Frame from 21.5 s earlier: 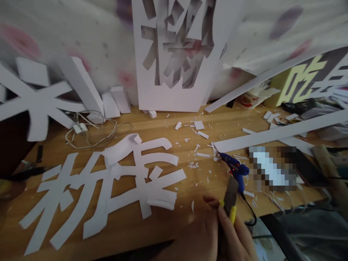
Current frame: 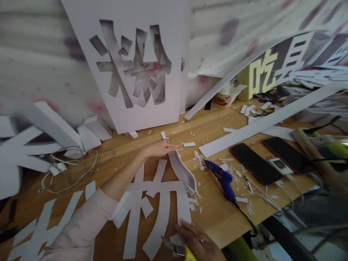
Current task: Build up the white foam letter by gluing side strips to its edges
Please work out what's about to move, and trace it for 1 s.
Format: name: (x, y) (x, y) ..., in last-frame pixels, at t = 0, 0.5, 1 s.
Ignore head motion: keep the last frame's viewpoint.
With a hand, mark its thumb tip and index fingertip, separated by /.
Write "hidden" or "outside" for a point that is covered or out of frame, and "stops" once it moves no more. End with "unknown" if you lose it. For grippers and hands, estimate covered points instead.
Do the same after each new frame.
yellow utility knife: (185, 252) (187, 255) (197, 253)
right hand: (190, 244)/(174, 230) (189, 250)/(174, 229) (197, 258)/(183, 230)

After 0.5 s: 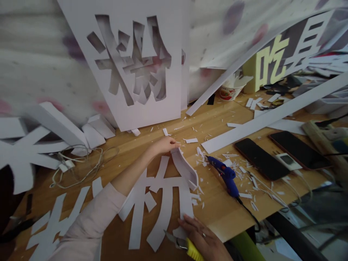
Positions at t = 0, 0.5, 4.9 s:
yellow utility knife: (190, 248) (199, 246) (187, 184)
right hand: (192, 243)/(176, 223) (199, 251)/(185, 224) (170, 186)/(178, 183)

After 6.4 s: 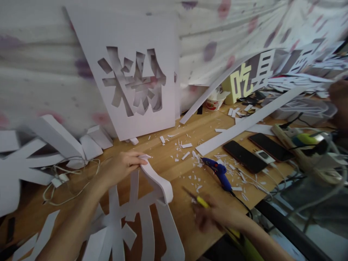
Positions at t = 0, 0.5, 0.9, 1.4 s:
yellow utility knife: (206, 204) (177, 180) (193, 199) (206, 210)
white foam letter with side strips: (139, 214) (136, 218) (129, 220) (141, 226)
small square foam piece: (144, 157) (132, 164) (126, 165) (151, 169)
left hand: (141, 162)/(149, 165) (123, 174)/(136, 175) (119, 177)/(132, 173) (150, 170)/(154, 174)
right hand: (196, 205)/(197, 212) (169, 177)/(167, 179) (177, 188)/(178, 192) (200, 214)/(204, 214)

